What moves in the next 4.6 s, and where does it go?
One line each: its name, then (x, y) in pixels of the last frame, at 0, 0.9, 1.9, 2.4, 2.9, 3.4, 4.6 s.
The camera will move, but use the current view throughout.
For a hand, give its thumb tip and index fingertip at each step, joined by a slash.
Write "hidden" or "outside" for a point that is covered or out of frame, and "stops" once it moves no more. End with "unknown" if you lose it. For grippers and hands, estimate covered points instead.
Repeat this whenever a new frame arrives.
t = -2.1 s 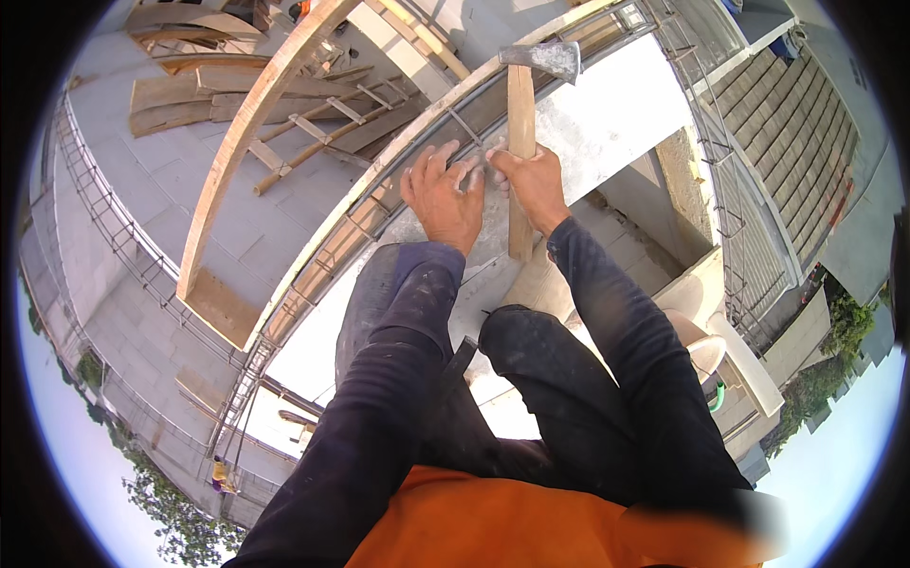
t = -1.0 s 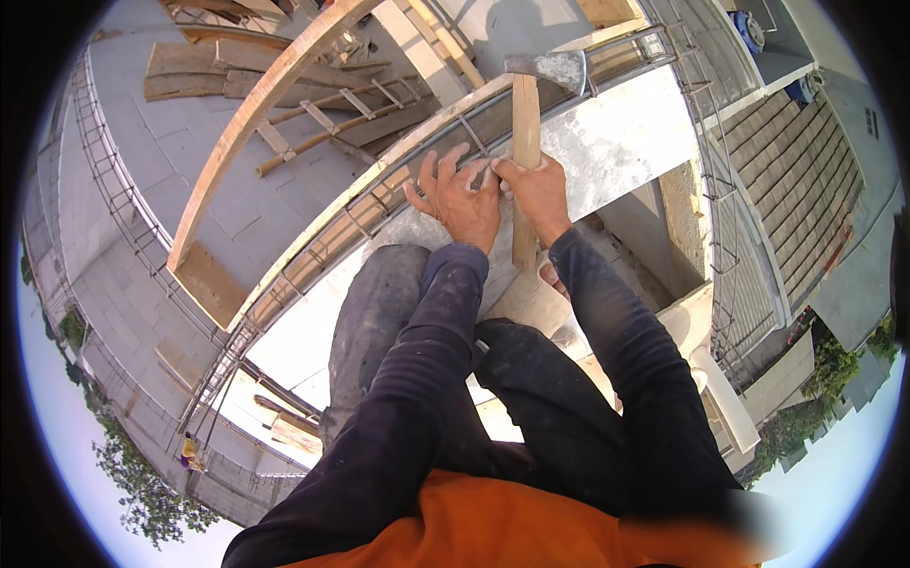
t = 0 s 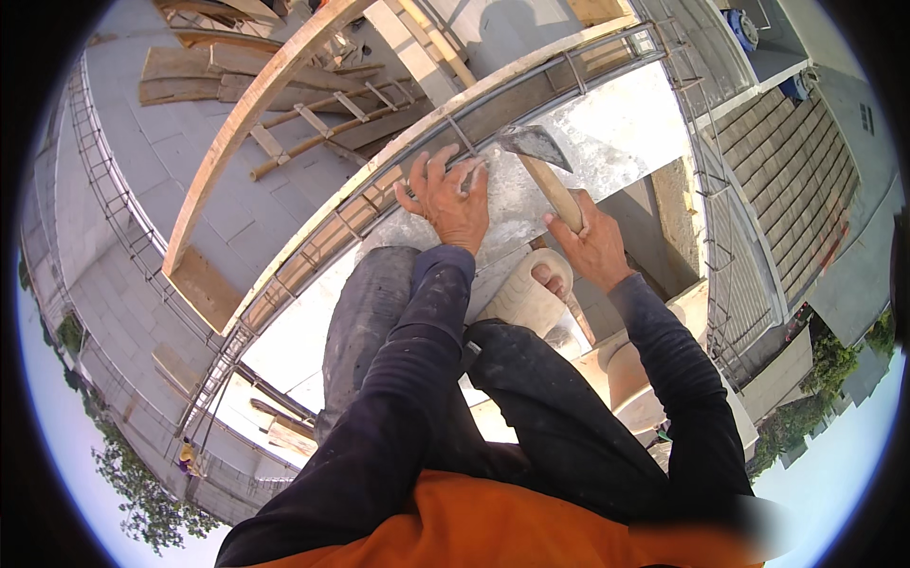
hatchet with wooden handle: (547, 180) (537, 191) (545, 204) stops
left hand: (483, 172)/(479, 166) (482, 171)/(476, 166) (482, 165)/(456, 150) (482, 166)/(458, 156) (462, 173)/(451, 167) stops
right hand: (548, 215)/(564, 200) (537, 223)/(558, 214) (550, 234)/(563, 227) (544, 228)/(559, 220) (542, 228)/(562, 222) stops

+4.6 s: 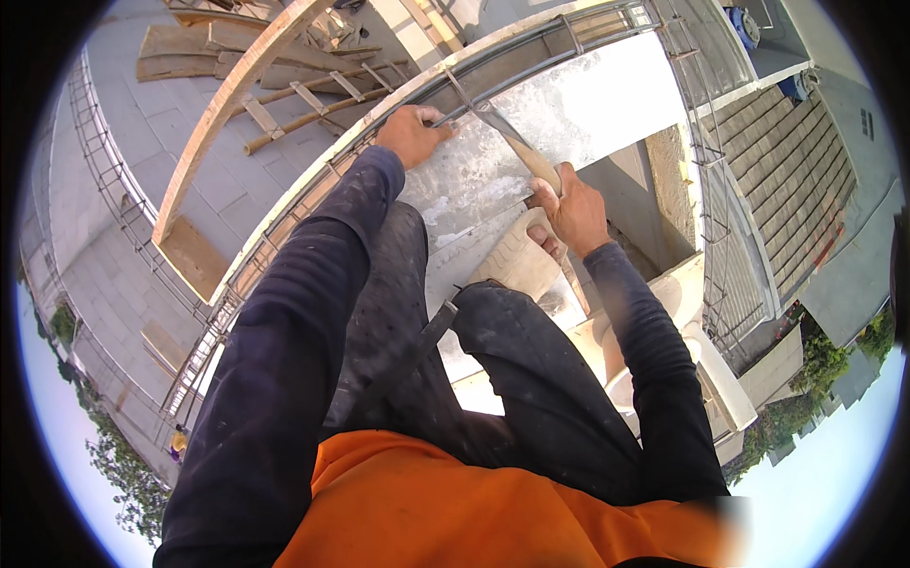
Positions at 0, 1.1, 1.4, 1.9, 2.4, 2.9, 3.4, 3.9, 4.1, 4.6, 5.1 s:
hatchet with wooden handle: (532, 159) (467, 195) (488, 195) (488, 195) (488, 195) (488, 195) (488, 195) (488, 195) (488, 195) (474, 197) (510, 210)
left hand: (453, 131)/(440, 130) (441, 134)/(435, 111) (405, 136)/(407, 122) (386, 143)/(388, 127) (390, 153)/(386, 133) (391, 158)/(388, 137) (385, 148)/(383, 134) (594, 232)/(591, 255) (577, 211)/(576, 219) (536, 125)/(527, 128) (642, 70)/(635, 64)
right hand: (530, 180)/(556, 181) (492, 210)/(498, 187) (632, 304)/(627, 292) (543, 311)/(542, 310) (543, 310)/(544, 309) (542, 310)/(546, 313) (551, 320)/(553, 318) (581, 270)/(572, 275) (579, 240)/(569, 245) (496, 228)/(521, 200) (543, 258)/(555, 236)

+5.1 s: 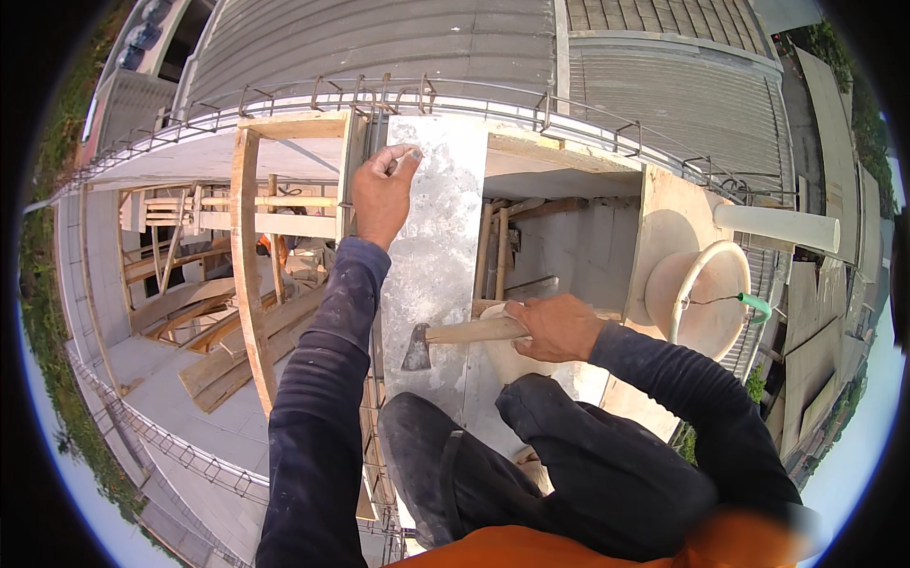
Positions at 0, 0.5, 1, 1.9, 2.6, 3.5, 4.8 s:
hatchet with wooden handle: (472, 332) (577, 232) (538, 170) (542, 161) (536, 162) (541, 155) (512, 175)
left hand: (414, 157)/(411, 153) (475, 129)/(470, 121) (479, 131)/(476, 124) (480, 130)/(478, 125) (473, 153)/(454, 145) (471, 154)/(453, 150) (519, 253)/(505, 217)
right hand: (518, 345)/(518, 315) (583, 303)/(580, 295) (547, 212)/(562, 219) (545, 195)/(564, 201) (538, 191)/(564, 198) (538, 187)/(563, 191) (516, 234)/(521, 238)

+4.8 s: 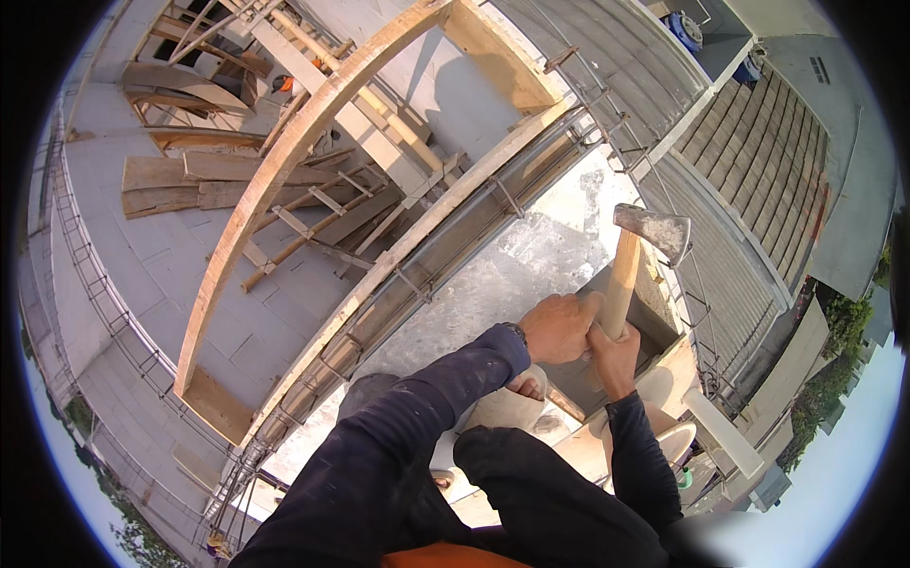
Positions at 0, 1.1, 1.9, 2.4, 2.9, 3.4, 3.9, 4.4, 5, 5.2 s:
hatchet with wooden handle: (623, 277) (611, 373) hidden hidden (576, 317) (614, 302) (619, 246) (611, 232) (618, 227) (620, 223)
left hand: (582, 338)/(592, 302) (551, 237)/(551, 224) (547, 236)/(549, 225) (548, 233)/(550, 223) (574, 169)/(579, 162) (580, 161)/(584, 151) stops
right hand: (591, 323)/(588, 326) (592, 390)/(593, 398) (555, 292)/(557, 285) (565, 279)/(566, 270) (561, 351)/(564, 347) (589, 347)/(600, 333) (602, 304)/(620, 276) (594, 281)/(616, 255) (601, 271)/(622, 251) (604, 271)/(622, 250)

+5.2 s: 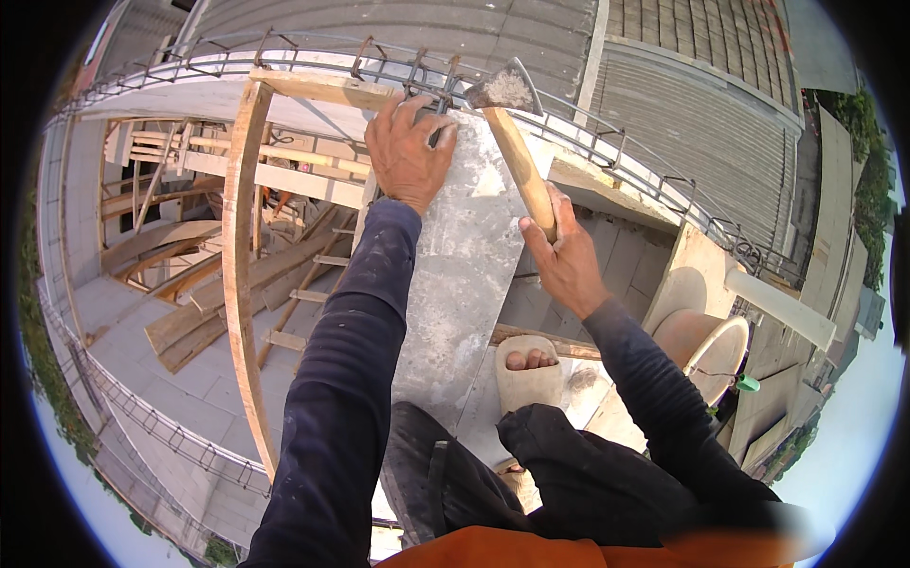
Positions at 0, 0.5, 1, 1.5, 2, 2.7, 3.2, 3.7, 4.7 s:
hatchet with wooden handle: (519, 163) (514, 172) (516, 171) (511, 169) (515, 157) (540, 148) (509, 169) (539, 177) (442, 407)
left hand: (450, 130)/(446, 121) (450, 129)/(446, 121) (449, 128)/(425, 105) (443, 137)/(436, 128) (447, 137)/(433, 132) (436, 149)/(428, 140) (438, 149)/(423, 135) (433, 150)/(413, 129) (442, 455)/(390, 458)
right hand: (526, 221)/(543, 185) (524, 227)/(538, 192) (528, 229)/(542, 191) (524, 224)/(539, 183) (525, 212)/(542, 165) (532, 209)/(554, 154) (529, 213)/(539, 163) (546, 245)/(562, 196) (457, 421)/(466, 384)

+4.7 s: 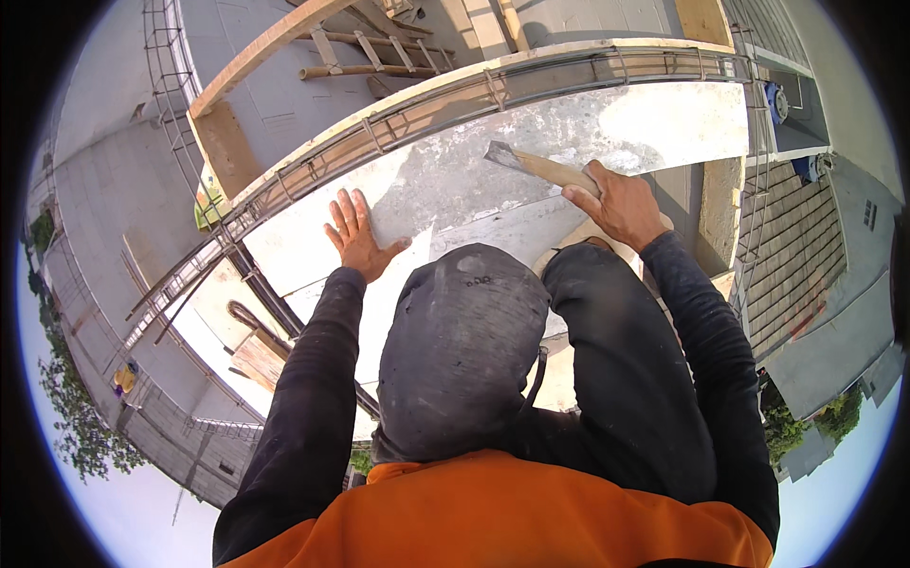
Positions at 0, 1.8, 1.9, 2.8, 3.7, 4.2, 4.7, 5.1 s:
hatchet with wooden handle: (552, 172) (427, 172) (414, 177) (280, 226) (325, 201) (368, 192) (284, 248) (295, 249)
left hand: (405, 242)/(354, 193) (339, 226)/(294, 223) (339, 227)/(295, 224) (340, 234)/(322, 212) (329, 242)/(300, 228) (296, 271)/(269, 270) (294, 263)/(295, 269) (292, 265)/(292, 273)
right hand: (567, 192)/(591, 178) (437, 188)/(463, 173) (422, 194)/(448, 177) (283, 235)/(295, 203) (332, 223)/(350, 192) (383, 209)/(405, 180) (297, 257)/(306, 230) (314, 254)/(323, 228)

